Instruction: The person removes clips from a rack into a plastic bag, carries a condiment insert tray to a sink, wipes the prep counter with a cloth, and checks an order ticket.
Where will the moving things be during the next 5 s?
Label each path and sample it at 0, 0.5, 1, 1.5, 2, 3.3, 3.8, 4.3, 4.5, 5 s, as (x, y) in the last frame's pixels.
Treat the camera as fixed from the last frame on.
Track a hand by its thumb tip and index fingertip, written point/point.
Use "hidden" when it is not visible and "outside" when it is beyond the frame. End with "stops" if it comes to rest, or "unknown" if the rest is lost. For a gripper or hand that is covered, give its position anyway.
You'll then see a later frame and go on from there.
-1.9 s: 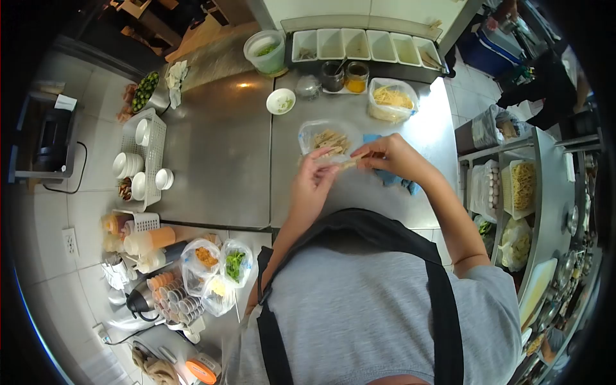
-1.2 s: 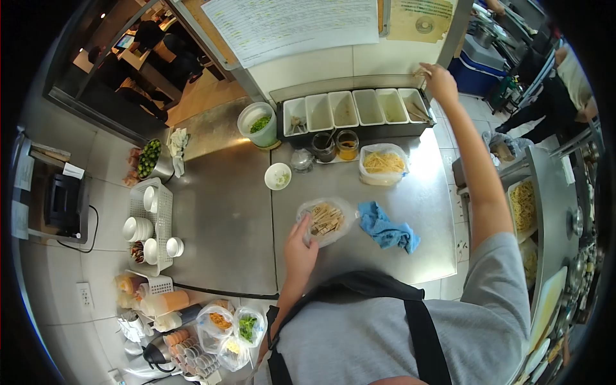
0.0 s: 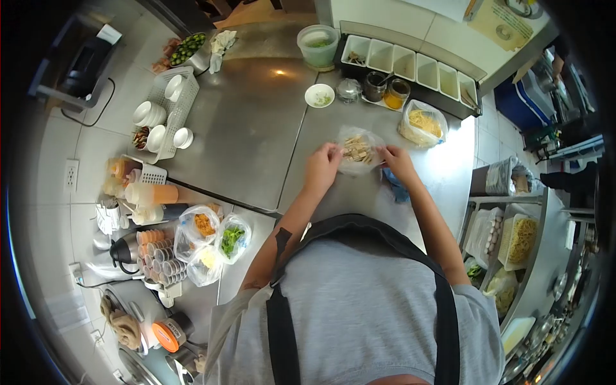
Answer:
plastic-bag-lined tub of wooden clips: (358, 149) (351, 181) (344, 197) (279, 260) (192, 314) hidden hidden hidden hidden hidden
left hand: (342, 153)/(338, 149) (315, 173)/(324, 173) (325, 195)/(327, 196) (253, 273)/(264, 266) (186, 328)/(188, 321) (335, 156)/(339, 144) (349, 35)/(353, 26) (359, 23)/(361, 21) (363, 16)/(366, 14) (351, 53)/(362, 46)
right hand: (376, 153)/(377, 147) (382, 180)/(376, 180) (372, 191)/(365, 190) (299, 235)/(294, 237) (191, 297)/(191, 296) (434, 181)/(434, 181) (488, 87)/(487, 86) (487, 69)/(483, 76) (491, 73)/(487, 77) (494, 109)/(491, 103)

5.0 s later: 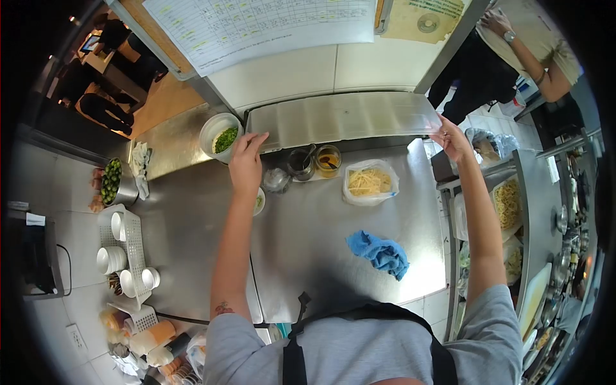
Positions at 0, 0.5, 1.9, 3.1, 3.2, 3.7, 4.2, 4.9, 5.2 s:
six-compartment condiment tray with clear lid: (342, 122) (338, 122) (421, 165) outside outside outside outside outside outside
left hand: (257, 148)/(265, 133) (255, 153)/(243, 134) (291, 129)/(292, 127) outside/(461, 383) outside outside outside outside outside
right hand: (440, 123)/(434, 113) (426, 121)/(429, 119) (520, 206)/(502, 199) outside outside outside outside outside outside

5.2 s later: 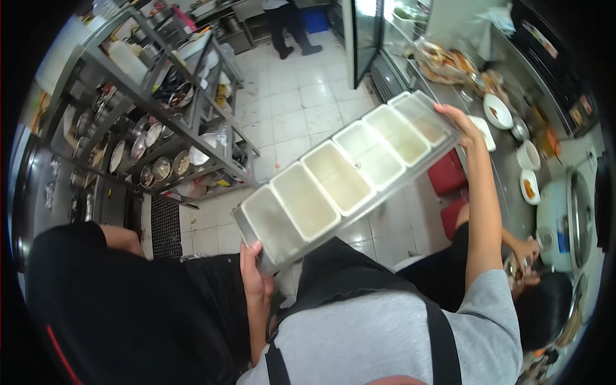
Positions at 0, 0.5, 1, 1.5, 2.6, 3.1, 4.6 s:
six-compartment condiment tray with clear lid: (350, 171) (268, 123) (255, 68) (253, 33) (241, 3) outside (209, 1)
left hand: (254, 245)/(257, 231) (207, 188)/(209, 184) (205, 101)/(208, 102) (209, 51)/(213, 52) (214, 16)/(215, 19) (206, 10)/(208, 13) (192, 6)/(191, 7)
right hand: (435, 104)/(424, 109) (330, 69)/(326, 74) (307, 38)/(306, 44) (297, 16)/(297, 21) outside outside outside

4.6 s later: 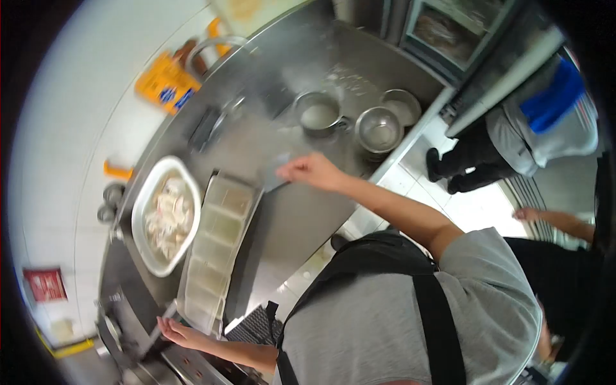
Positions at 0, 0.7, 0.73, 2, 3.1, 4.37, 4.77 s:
left hand: (171, 319)/(162, 314) (503, 296)/(494, 296) (503, 302)/(495, 302) (549, 324)/(548, 325) unknown
right hand: (286, 178)/(282, 172) (449, 257)/(447, 258) (453, 257)/(451, 257) (550, 302)/(548, 302) (514, 351)/(514, 349) (525, 364)/(524, 363) (536, 367)/(535, 366)

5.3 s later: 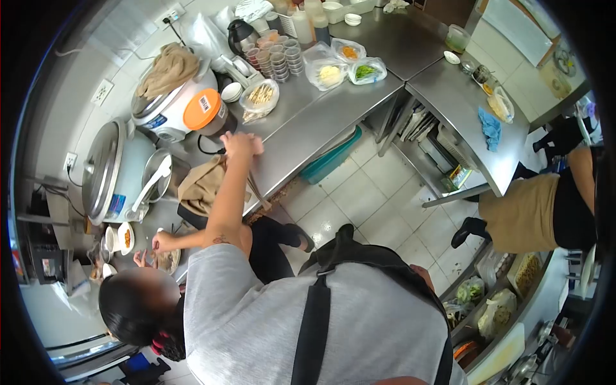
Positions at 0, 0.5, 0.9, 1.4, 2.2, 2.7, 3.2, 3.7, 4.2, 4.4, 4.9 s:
pink cloth: (253, 144) (388, 125) (422, 94) (443, 57) (475, 41) (472, 60) (529, 117) (468, 46) (532, 138) (507, 97) (518, 114)
plastic tub of chopped green onions: (457, 38) (457, 38) (457, 38) (457, 38) (459, 34) (440, 33) (427, 33) stops
glass jar with metal lid: (467, 67) (467, 67) (467, 67) (467, 67) (467, 67) (467, 67) (467, 67) (467, 71) (464, 81) stops
left hand: (252, 145)/(247, 142) (401, 123)/(405, 126) (418, 87)/(419, 86) (442, 54)/(441, 54) (461, 34)/(453, 25) (442, 30)/(436, 30) (447, 26)/(445, 17) (470, 69)/(473, 62) (472, 75)/(473, 69) (471, 68)/(469, 64) (473, 73)/(480, 67)
right hand: (413, 265)/(409, 265) (420, 227)/(415, 226) (457, 130)/(450, 129) (472, 98)/(469, 96) (475, 42)/(474, 37) (473, 64)/(471, 61) (530, 111)/(530, 113) (470, 53)/(468, 50) (536, 135)/(536, 135) (512, 101)/(510, 97) (520, 110)/(519, 104)

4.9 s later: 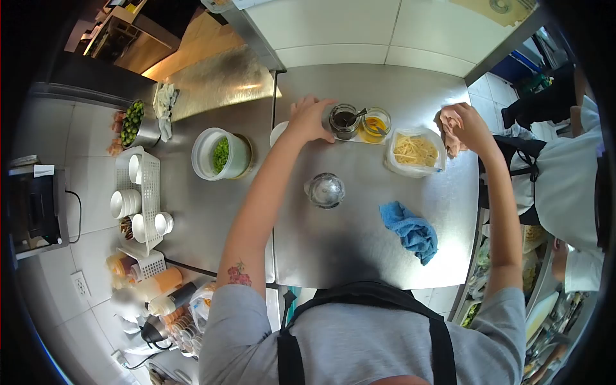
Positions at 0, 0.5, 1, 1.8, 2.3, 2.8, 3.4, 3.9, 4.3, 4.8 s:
pink cloth: (449, 132) (452, 128) (452, 128) (448, 129) (337, 123) hidden hidden hidden (376, 244) (376, 244)
two sauce jars on a small white tray: (359, 124) (350, 115) (301, 74) (291, 74) stops
paper order ticket: hidden hidden hidden hidden hidden hidden hidden (189, 249) (359, 222) (386, 308)
left hand: (330, 140)/(332, 103) (332, 136)/(329, 103) (290, 99)/(282, 74) (290, 143)/(283, 109) (288, 194)/(278, 158) (71, 245)/(67, 237) unknown
right hand: (452, 128)/(445, 109) (370, 126)/(365, 93) (317, 76)/(312, 52) (447, 113)/(447, 108) (334, 125)/(324, 114) (472, 128)/(481, 122) (403, 253)/(393, 237) (183, 266)/(180, 249) (344, 243)/(343, 233) (383, 323)/(394, 309)

